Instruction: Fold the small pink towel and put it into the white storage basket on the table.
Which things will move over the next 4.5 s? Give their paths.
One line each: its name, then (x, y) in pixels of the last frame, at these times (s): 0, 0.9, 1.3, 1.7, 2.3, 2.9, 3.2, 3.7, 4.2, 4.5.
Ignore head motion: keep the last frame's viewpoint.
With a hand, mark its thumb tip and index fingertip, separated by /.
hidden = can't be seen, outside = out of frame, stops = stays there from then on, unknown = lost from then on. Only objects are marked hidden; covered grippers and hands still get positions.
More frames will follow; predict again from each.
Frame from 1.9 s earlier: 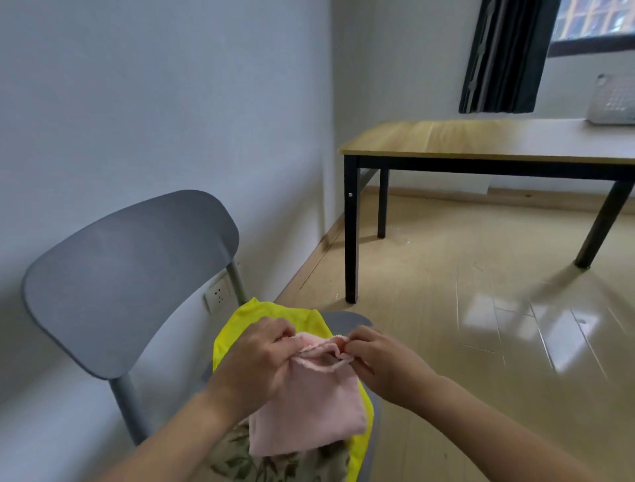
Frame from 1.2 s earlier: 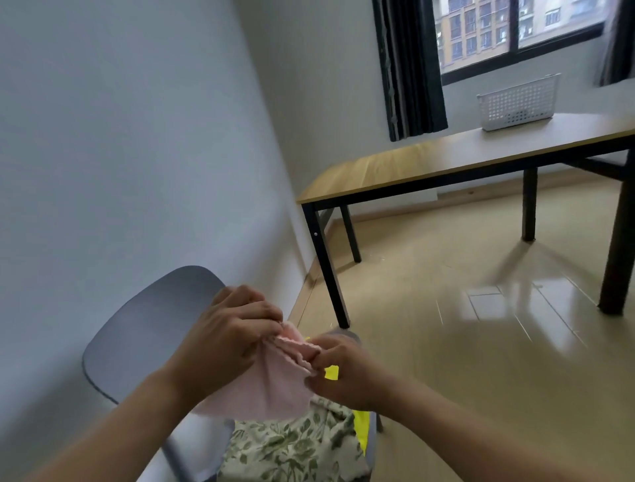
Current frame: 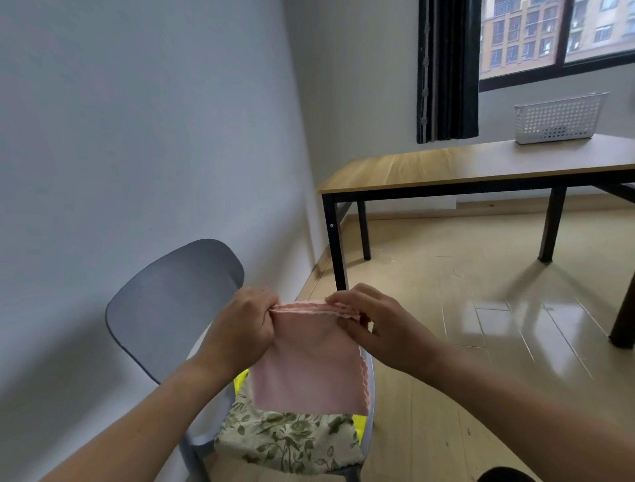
small pink towel: (308, 362) (311, 347) (319, 401) (314, 398) (316, 399) (315, 397) (316, 391) (315, 393) (313, 387) (317, 381)
left hand: (263, 307)/(268, 321) (286, 358)/(287, 351) (304, 434)/(318, 422) (305, 420)/(311, 416) (289, 420)/(300, 408) (280, 382)/(278, 392) (282, 380)/(281, 384) (282, 378)/(283, 384) (299, 370)/(288, 385) (308, 362)/(299, 376)
right hand: (337, 316)/(325, 298) (348, 345)/(343, 342) (364, 421)/(344, 408) (351, 443)/(339, 417) (339, 389)/(351, 401) (331, 363)/(340, 380) (327, 358)/(338, 373) (327, 358)/(334, 364) (329, 344)/(327, 347) (338, 336)/(342, 351)

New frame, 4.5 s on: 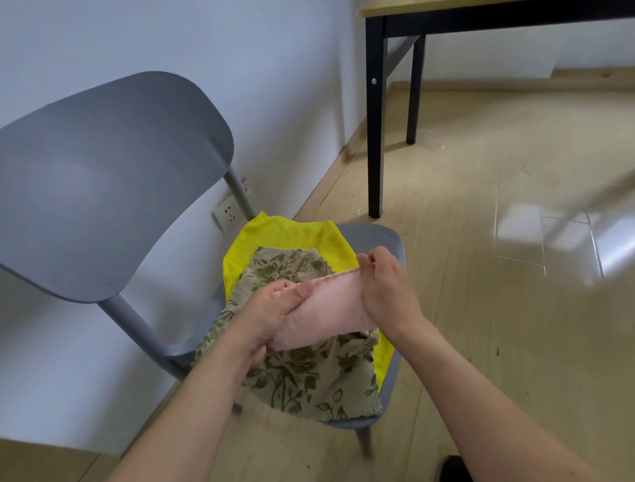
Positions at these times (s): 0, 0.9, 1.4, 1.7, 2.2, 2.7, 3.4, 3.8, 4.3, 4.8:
small pink towel: (325, 310) (352, 282) (380, 191) outside hidden hidden hidden outside outside outside
left hand: (315, 284)/(300, 301) (282, 235)/(284, 256) (329, 153)/(322, 179) outside unknown
right hand: (363, 250)/(367, 272) (398, 218)/(397, 260) (420, 145)/(417, 170) outside unknown

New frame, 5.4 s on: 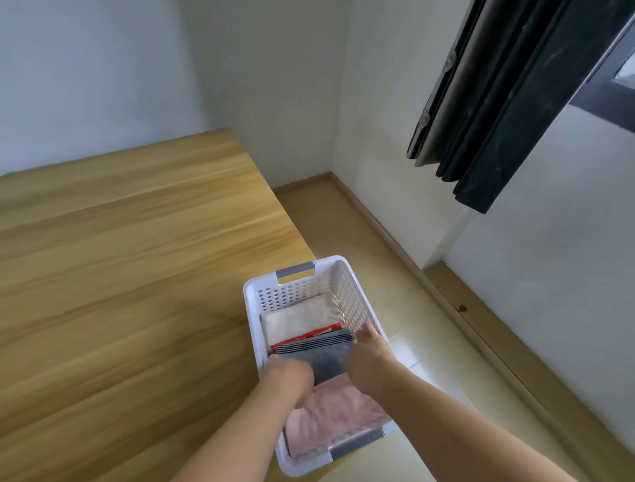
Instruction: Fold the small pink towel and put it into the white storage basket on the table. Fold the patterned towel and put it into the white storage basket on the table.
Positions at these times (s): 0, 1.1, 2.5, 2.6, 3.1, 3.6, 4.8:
left hand: (297, 389)/(295, 380) (304, 408)/(302, 409) outside outside unknown
right hand: (359, 367)/(359, 362) (366, 397)/(358, 393) outside outside unknown

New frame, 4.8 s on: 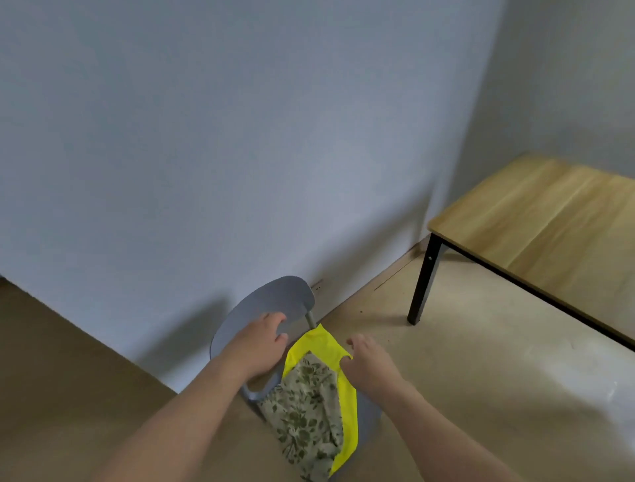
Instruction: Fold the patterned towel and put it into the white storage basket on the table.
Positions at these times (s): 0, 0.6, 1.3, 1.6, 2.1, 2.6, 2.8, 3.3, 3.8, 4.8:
beige leaf-patterned towel: (305, 412) (302, 406) (289, 430) (265, 456) (262, 437) (299, 444) (307, 432) (315, 417) (316, 415) (312, 419)
left hand: (284, 331)/(284, 314) (310, 353)/(314, 348) (290, 371)/(286, 373) (255, 402)/(254, 402) (245, 364)/(249, 367) (267, 415)/(263, 422) (275, 395)/(278, 399) (288, 377)/(290, 380) (288, 377)/(290, 374) (293, 399)/(282, 394)
right hand: (347, 355)/(348, 344) (314, 383)/(334, 371) (325, 401)/(329, 410) (331, 435)/(326, 443) (354, 426)/(349, 421) (348, 468)/(345, 475) (355, 438)/(351, 441) (365, 407)/(361, 408) (358, 407)/(363, 399) (356, 409)/(351, 404)

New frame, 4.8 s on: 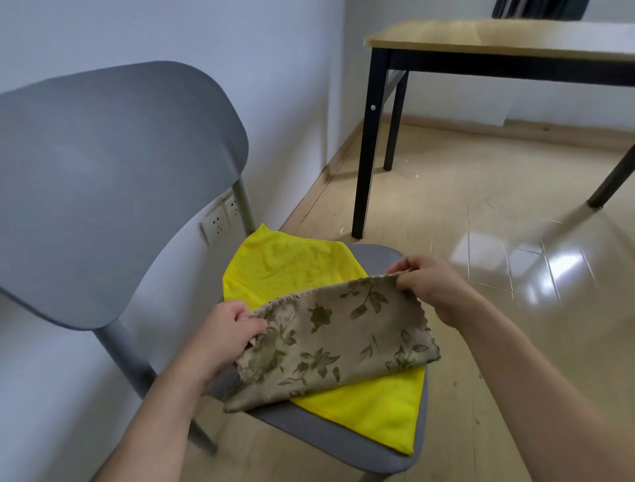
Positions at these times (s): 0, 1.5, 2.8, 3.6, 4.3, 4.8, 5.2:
beige leaf-patterned towel: (332, 338) (324, 384) (328, 334) (329, 304) (337, 394) (335, 368) (332, 368)
left hand: (274, 325)/(246, 324) (236, 453)/(273, 409) (294, 280)/(288, 294) (290, 281)/(297, 267) (294, 395)/(293, 396) (296, 345)/(290, 363) (290, 337)/(289, 334)
right hand: (398, 281)/(387, 275) (372, 436)/(345, 431) (352, 279)/(363, 299) (350, 269)/(349, 252) (374, 402)/(379, 395) (357, 341)/(374, 347) (355, 341)/(370, 342)

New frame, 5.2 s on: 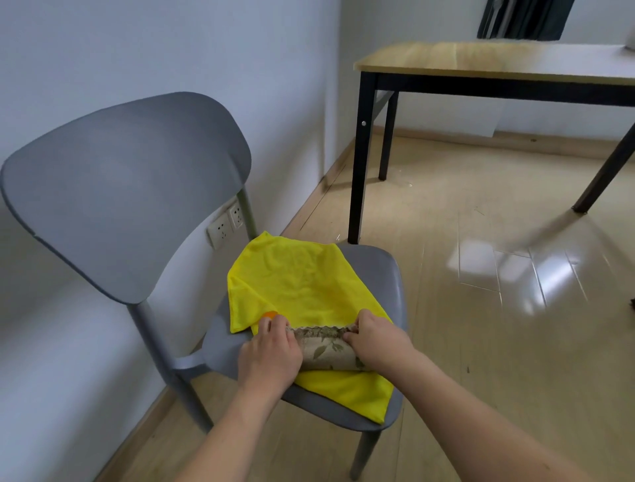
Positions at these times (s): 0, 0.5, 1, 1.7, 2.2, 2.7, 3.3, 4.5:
beige leaf-patterned towel: (324, 350) (331, 332) (378, 241) outside outside outside outside outside
left hand: (288, 323)/(287, 322) (288, 314)/(296, 320) (357, 219)/(362, 240) outside unknown
right hand: (345, 326)/(358, 328) (369, 300)/(366, 300) (411, 212)/(401, 216) outside outside outside outside outside

